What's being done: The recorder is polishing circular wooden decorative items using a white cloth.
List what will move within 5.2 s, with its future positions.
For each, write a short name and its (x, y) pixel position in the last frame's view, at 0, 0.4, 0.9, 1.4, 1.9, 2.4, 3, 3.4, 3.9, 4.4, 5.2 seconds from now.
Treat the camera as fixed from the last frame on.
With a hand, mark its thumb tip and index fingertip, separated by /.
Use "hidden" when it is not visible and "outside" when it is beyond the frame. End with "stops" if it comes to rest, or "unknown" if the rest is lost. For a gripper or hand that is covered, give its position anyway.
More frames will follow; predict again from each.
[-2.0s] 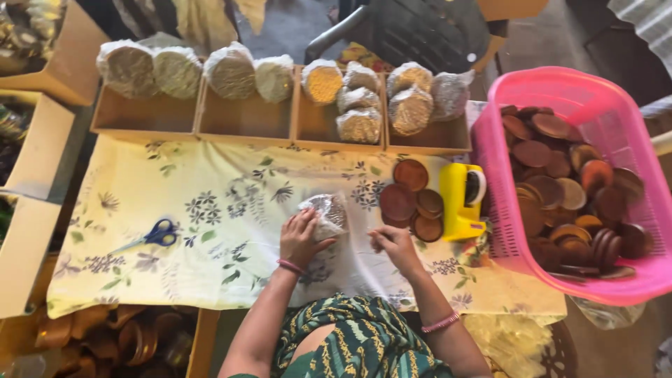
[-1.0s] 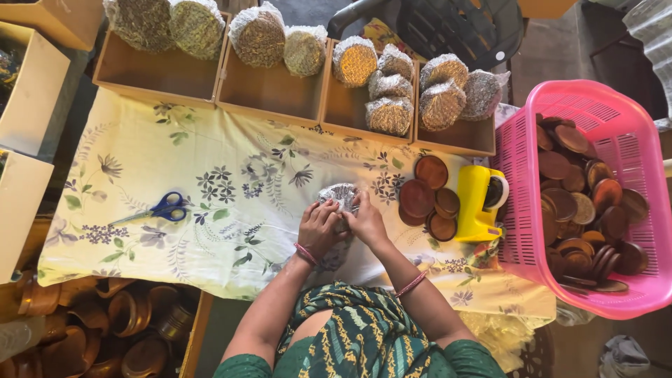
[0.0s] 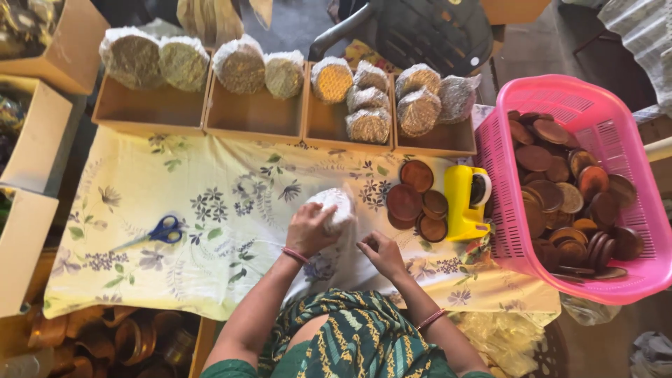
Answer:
bubble-wrapped round wooden item: (331, 210) (344, 218) (350, 229) (404, 169) (448, 136) (429, 138) (421, 133) (417, 137) (454, 137) (445, 135) (443, 135)
left hand: (337, 233)/(336, 207) (320, 203)/(337, 203) (335, 215)/(342, 214) (337, 221)/(325, 202) (335, 227)/(325, 201) stops
right hand: (359, 243)/(365, 243) (367, 212)/(370, 191) (369, 229)/(362, 225) (419, 172)/(424, 157) (455, 132)/(453, 111) (428, 142)/(415, 126) (418, 138)/(439, 103) (437, 136)/(436, 119) (461, 121)/(451, 113) (443, 129)/(443, 108) (430, 132)/(467, 113)

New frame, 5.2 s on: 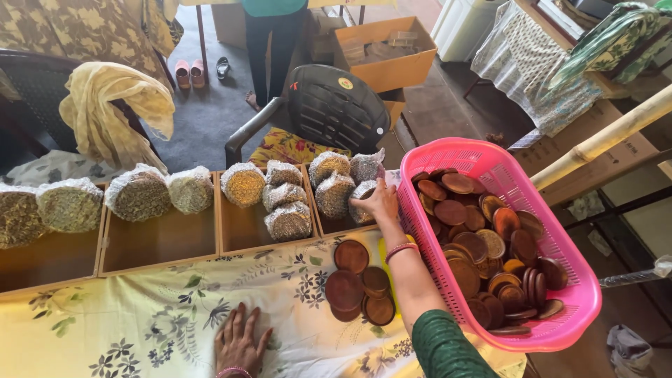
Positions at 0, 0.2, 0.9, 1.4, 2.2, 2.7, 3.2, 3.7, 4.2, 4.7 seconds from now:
bubble-wrapped round wooden item: (364, 202) (364, 198) (378, 198) (370, 198) (369, 198) (360, 203) stops
white floral polishing cloth: (415, 321) (415, 321) (415, 321) (415, 321) (415, 321) (415, 321) (415, 321) (402, 309) (194, 354) (204, 358)
left hand: (269, 330)/(255, 307) (270, 331)/(256, 306) (273, 330)/(259, 307) (274, 329)/(259, 306) (274, 328)/(259, 305) (262, 322)/(249, 300) outside/(249, 360) outside outside outside
right hand: (350, 202)/(380, 176) (347, 203)/(380, 176) (336, 186)/(324, 189) (355, 194)/(384, 169) (352, 204)/(388, 173) (432, 220)/(448, 202) (392, 312)/(417, 273) (418, 294)/(416, 286) (283, 296)/(286, 292) (272, 318)/(282, 309)

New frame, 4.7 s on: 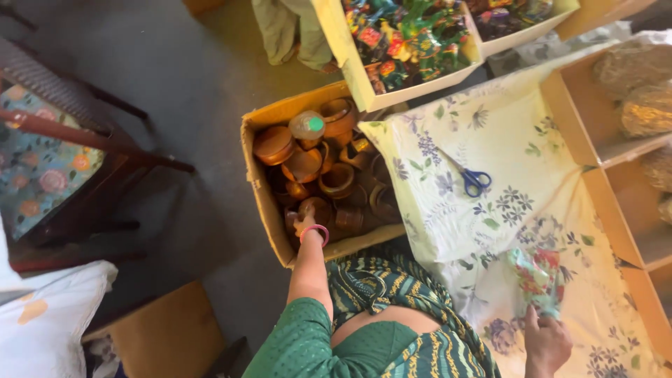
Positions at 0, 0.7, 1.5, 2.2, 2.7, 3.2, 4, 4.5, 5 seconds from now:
white floral polishing cloth: (537, 278) (531, 279) (548, 337) (559, 303) (556, 300) (562, 311) (566, 314) (578, 312) (575, 306)
round brown wooden pot: hidden (320, 181) (542, 307) (517, 284) (520, 288) (515, 292) (507, 299) (518, 281) (513, 272)
left hand: (312, 205)/(297, 218) (321, 172)/(318, 170) (541, 284)/(552, 296) (532, 267)/(543, 286) (537, 273)/(544, 289) (528, 260)/(535, 286) (530, 285)/(533, 291) (513, 315)/(540, 284) (506, 298)/(532, 281)
right hand: (530, 308)/(537, 316) (543, 310)/(547, 307) (531, 333)/(544, 322) (529, 299)/(560, 298) (516, 286)/(545, 279) (531, 284)/(550, 283) (563, 312)/(568, 300) (564, 310)/(562, 294) (546, 301)/(556, 292)

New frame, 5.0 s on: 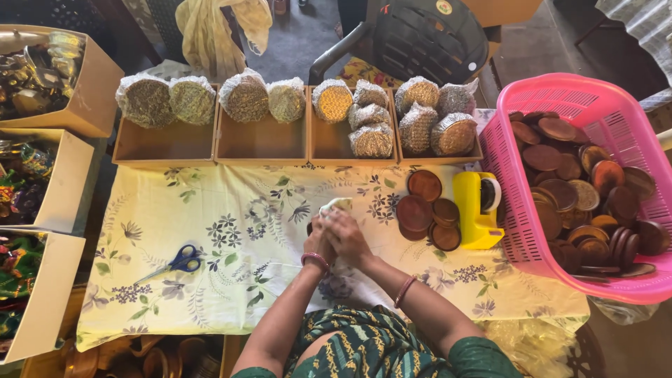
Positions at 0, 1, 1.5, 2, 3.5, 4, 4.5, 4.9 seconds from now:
white floral polishing cloth: (336, 208) (348, 200) (342, 207) (348, 203) (347, 195) (335, 198) (359, 210) (349, 188)
round brown wooden pot: (319, 227) (341, 218) (349, 233) hidden (337, 227) (342, 231) (328, 216) (341, 220)
left hand: (339, 240)/(330, 215) (349, 235)/(349, 224) (333, 214)/(355, 215) (361, 243)/(355, 226) (324, 210)/(337, 204) (331, 213)/(343, 216) (310, 210)/(319, 198) (318, 203)/(344, 197)
right hand: (329, 226)/(325, 215) (352, 200)/(344, 197) (342, 204)/(338, 195) (341, 206)/(340, 204) (340, 217)/(336, 204) (340, 208)/(340, 200) (356, 209)/(357, 209) (338, 208)/(338, 192)

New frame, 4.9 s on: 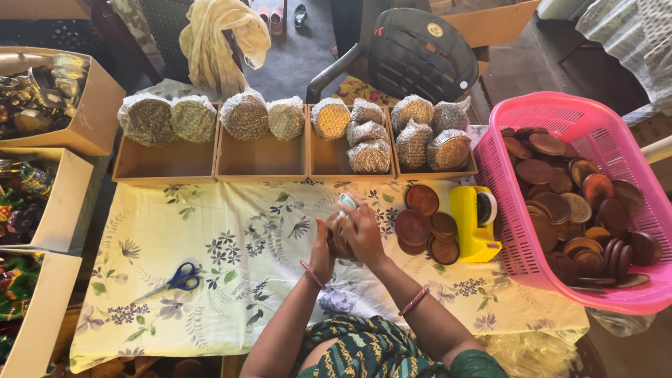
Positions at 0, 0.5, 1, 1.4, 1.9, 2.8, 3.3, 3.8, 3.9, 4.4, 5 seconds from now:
white floral polishing cloth: (346, 204) (339, 214) (346, 231) (345, 214) (352, 227) (338, 207) (339, 216) (331, 217) (335, 219) (351, 227) (346, 230)
round brown wooden pot: (339, 235) (348, 246) (333, 223) (338, 217) (337, 221) (340, 225) (330, 219) (321, 217) (320, 222) (333, 229) (328, 239)
left hand: (317, 219)/(342, 212) (340, 236)/(354, 238) (296, 220)/(339, 209) (338, 223)/(346, 212) (337, 224)/(344, 213) (355, 246)/(349, 229) (312, 215)/(331, 205) (292, 210)/(326, 200) (296, 211)/(324, 202) (309, 219)/(324, 215) (303, 221)/(331, 215)
right hand: (337, 224)/(336, 208) (346, 211)/(340, 206) (335, 259)/(332, 244) (342, 231)/(343, 218) (352, 230)/(357, 214) (338, 222)/(336, 214) (331, 236)/(328, 219) (320, 254)/(314, 237) (325, 255)/(321, 236) (361, 209)/(356, 211) (364, 195)/(356, 204)

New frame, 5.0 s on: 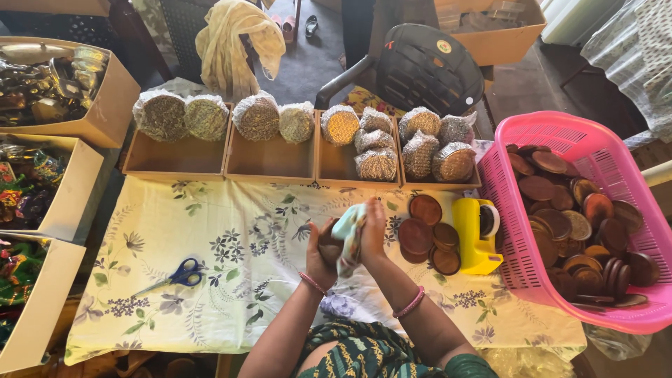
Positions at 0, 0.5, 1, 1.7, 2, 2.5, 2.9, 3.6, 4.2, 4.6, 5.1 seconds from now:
white floral polishing cloth: (350, 234) (332, 231) (340, 239) (338, 222) (354, 231) (341, 222) (352, 226) (350, 217) (347, 233) stops
round brown wooden pot: (332, 243) (322, 244) (338, 226) (335, 234) (341, 231) (339, 237) (341, 229) (342, 232) (341, 234) (343, 233) (346, 229)
left hand: (308, 223)/(336, 218) (311, 217)/(335, 210) (335, 228)/(331, 205) (326, 229)/(330, 206) (342, 239)/(336, 209) (332, 228)/(336, 208) (339, 229)/(335, 205) (336, 226)/(339, 206) (335, 230)/(335, 206) (336, 225)/(340, 208) (350, 247)/(342, 208)
right hand: (370, 200)/(361, 209) (318, 260)/(330, 231) (347, 228)/(339, 227) (344, 235)/(342, 221) (344, 231)/(341, 221) (344, 237)/(341, 224) (345, 230)/(345, 222) (351, 234)/(349, 225) (349, 229)/(347, 220) (354, 235)/(351, 224) (350, 227)/(347, 220)

